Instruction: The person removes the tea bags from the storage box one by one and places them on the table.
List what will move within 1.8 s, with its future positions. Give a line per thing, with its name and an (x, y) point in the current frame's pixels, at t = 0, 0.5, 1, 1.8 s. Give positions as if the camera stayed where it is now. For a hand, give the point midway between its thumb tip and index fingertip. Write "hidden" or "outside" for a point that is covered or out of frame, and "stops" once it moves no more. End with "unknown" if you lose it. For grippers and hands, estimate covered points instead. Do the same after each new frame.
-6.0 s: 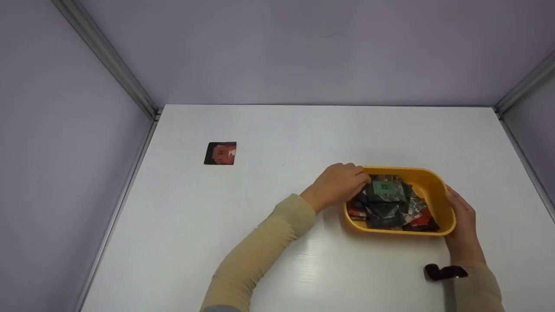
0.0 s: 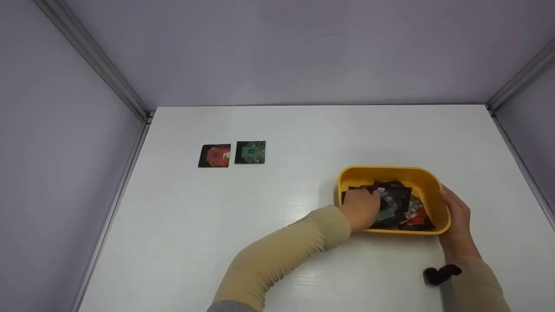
black tea bag with barcode: hidden hidden (358, 171) (293, 147)
left hand: (375, 200) (379, 201) (353, 167) (290, 148)

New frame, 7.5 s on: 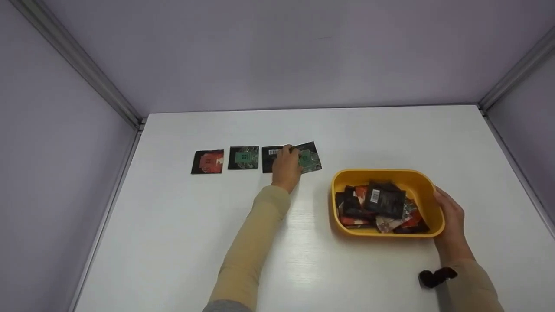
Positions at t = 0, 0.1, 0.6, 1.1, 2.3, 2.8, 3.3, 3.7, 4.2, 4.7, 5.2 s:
green and black tea bag: (385, 201) (385, 201) (385, 201) (385, 201) (385, 201) (380, 197) (338, 181) (287, 196) (217, 182) (180, 166) (175, 168)
left hand: (302, 159) (303, 158) (332, 144) (384, 163) (389, 201) (389, 191) (336, 179) (287, 187) (213, 174) (174, 167) (166, 165)

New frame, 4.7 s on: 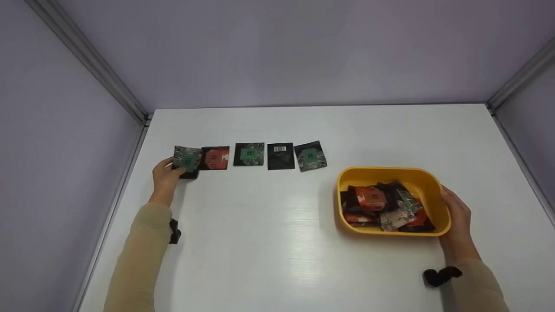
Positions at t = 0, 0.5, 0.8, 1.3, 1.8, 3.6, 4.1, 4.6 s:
left hand: (180, 163) (172, 160) (181, 162) (231, 147) (290, 157) (391, 202) (401, 208) (377, 199)

